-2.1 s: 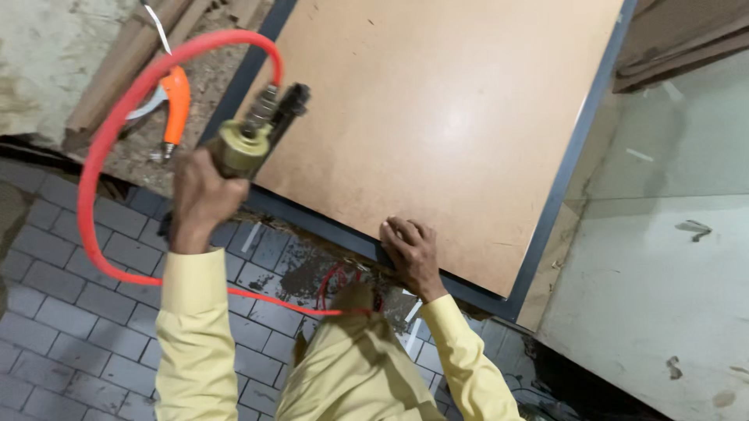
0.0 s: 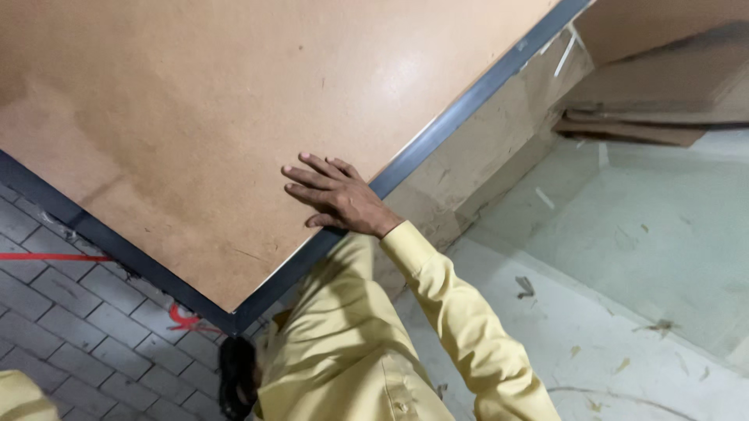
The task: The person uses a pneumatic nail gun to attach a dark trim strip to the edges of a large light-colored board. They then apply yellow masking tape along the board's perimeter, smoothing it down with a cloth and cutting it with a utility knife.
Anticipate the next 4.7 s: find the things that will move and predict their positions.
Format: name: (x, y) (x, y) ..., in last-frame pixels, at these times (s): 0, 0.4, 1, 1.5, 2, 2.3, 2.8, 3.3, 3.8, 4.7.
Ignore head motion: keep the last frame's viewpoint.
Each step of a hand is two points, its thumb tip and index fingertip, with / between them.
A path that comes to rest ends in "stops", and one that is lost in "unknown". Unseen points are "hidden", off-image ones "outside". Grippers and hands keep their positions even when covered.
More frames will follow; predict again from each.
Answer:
right hand: (308, 231)/(289, 188) (313, 221)/(291, 182) outside outside outside outside outside outside outside outside

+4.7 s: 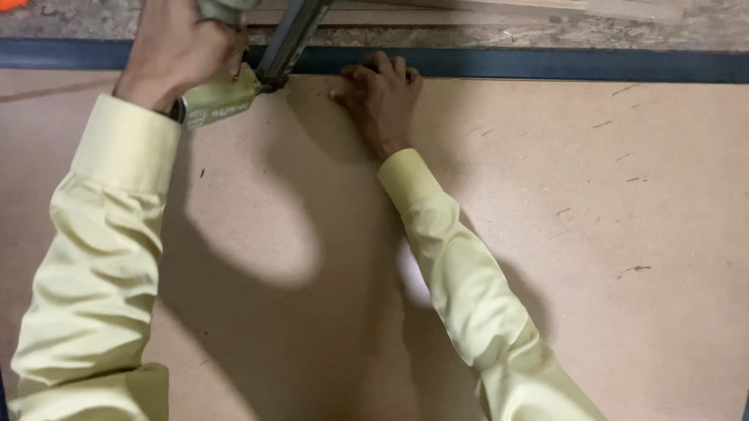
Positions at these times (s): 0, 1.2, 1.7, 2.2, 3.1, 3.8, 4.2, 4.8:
pneumatic nail gun with red hose: (246, 53) (396, 58) (447, 46) (562, 51) (603, 61) (668, 86) (689, 84) (444, 324)
left hand: (228, 51)/(233, 32) (379, 59)/(387, 25) (427, 63)/(439, 51) (537, 49)/outside (585, 75)/(589, 45) (717, 26)/(686, 48) (722, 22)/(713, 9) (441, 356)/(442, 345)
right hand: (321, 85)/(339, 63) (455, 81)/(478, 58) (464, 85)/(479, 51) (558, 93)/(588, 67) (589, 93)/(609, 61) (665, 90)/(682, 74) (687, 84)/(699, 72) (645, 110)/(683, 78)

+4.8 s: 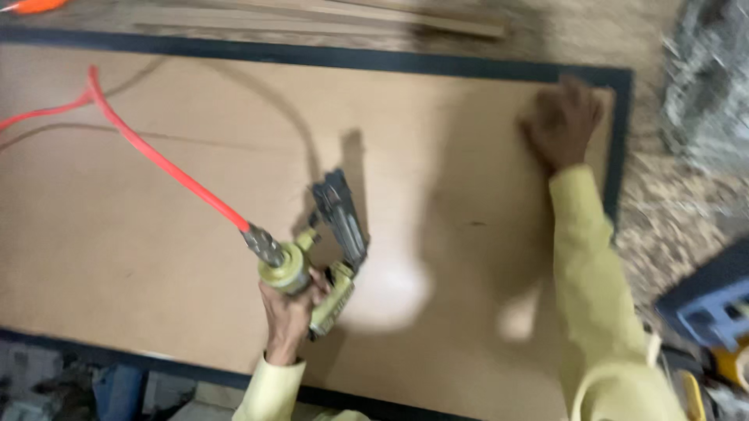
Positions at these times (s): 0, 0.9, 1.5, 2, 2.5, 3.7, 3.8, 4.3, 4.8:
pneumatic nail gun with red hose: (318, 260) (99, 262) (78, 33) outside hidden hidden hidden hidden hidden
yellow tape roll: (735, 360) (735, 360) (735, 360) (735, 360) (735, 360) outside outside outside outside
left hand: (313, 286)/(312, 274) (22, 268)/outside (1, 8)/(31, 5) outside (246, 205)/(263, 184) (485, 408)/(502, 373) outside outside outside
right hand: (520, 121)/(542, 96) (144, 314)/(180, 248) (81, 221)/(116, 172) (115, 244)/(125, 205) (230, 275)/(245, 248) outside outside outside outside

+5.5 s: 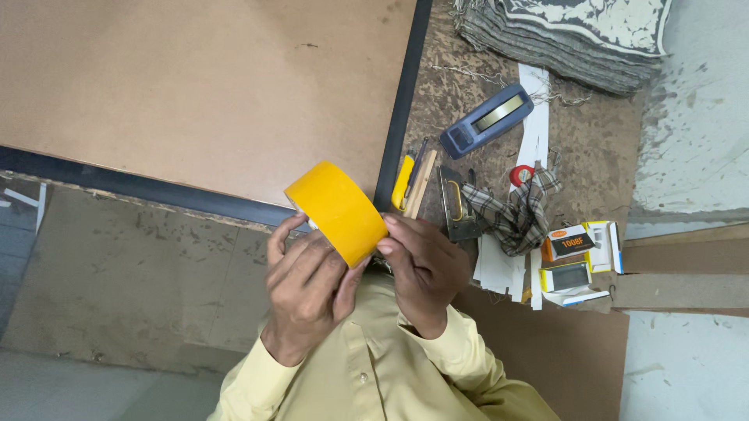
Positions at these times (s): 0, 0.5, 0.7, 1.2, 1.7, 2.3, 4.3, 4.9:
yellow tape roll: (337, 213) (326, 216) (322, 219) (328, 216) (326, 230) (334, 222) (361, 293) (363, 285)
left hand: (359, 256)/(360, 244) (351, 260)/(344, 251) (348, 260)/(340, 250) (349, 260)/(340, 249) (338, 256)/(330, 243) (360, 237)/(345, 225) (368, 275)/(358, 283) (369, 270)/(354, 276)
right hand: (383, 236)/(392, 221) (384, 227)/(382, 224) (381, 223)/(381, 223) (377, 224)/(393, 211) (355, 235)/(358, 235) (355, 209)/(355, 205) unknown

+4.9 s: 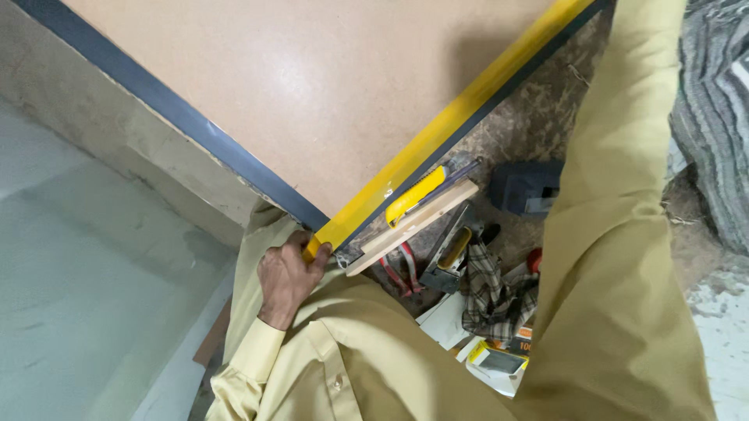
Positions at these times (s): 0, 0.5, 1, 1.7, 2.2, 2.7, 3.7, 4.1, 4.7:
yellow tape roll: (314, 248) (317, 239) (317, 241) (320, 237) (324, 237) (332, 234) (256, 157) (298, 96) (321, 95)
yellow utility knife: (417, 194) (417, 194) (417, 194) (413, 184) (458, 191) (372, 250) outside stops
plaid cloth: (496, 295) (496, 295) (496, 295) (496, 295) (496, 295) (496, 295) (496, 295) (514, 274) (451, 118)
left hand: (325, 246)/(308, 237) (330, 240)/(314, 218) (331, 229)/(323, 208) (335, 225)/(330, 204) (336, 222)/(332, 204) (340, 223)/(333, 210) (264, 157)/(247, 136) (328, 127)/(329, 105) (354, 129)/(356, 109)

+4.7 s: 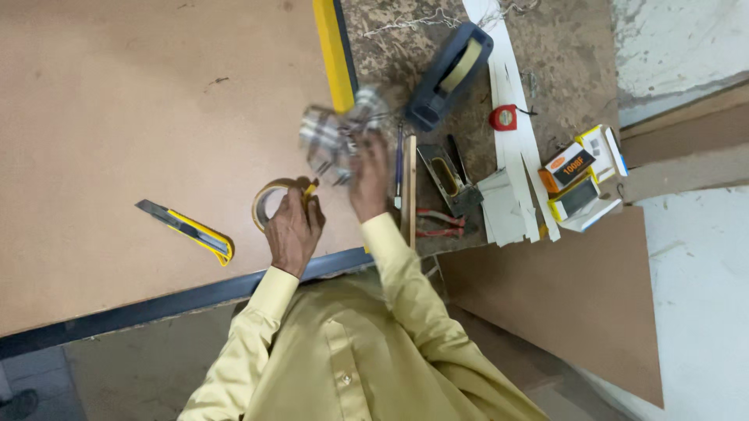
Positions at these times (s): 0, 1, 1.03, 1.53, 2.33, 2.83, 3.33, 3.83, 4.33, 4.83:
yellow tape roll: (281, 205) (273, 193) (273, 192) (284, 216) (281, 223) (298, 192) (292, 145) (270, 207) (220, 286) (103, 286)
plaid cloth: (342, 134) outside outside (354, 247) (380, 216) outside (359, 133) (382, 239) (365, 236) outside
left hand: (314, 199)/(304, 189) (303, 195)/(293, 181) (303, 194)/(294, 181) (312, 219)/(307, 213) (312, 224)/(308, 213) (325, 195)/(321, 173) (320, 148)/(312, 133) (298, 210)/(292, 203) (245, 288)/(236, 279) (127, 279)/(114, 278)

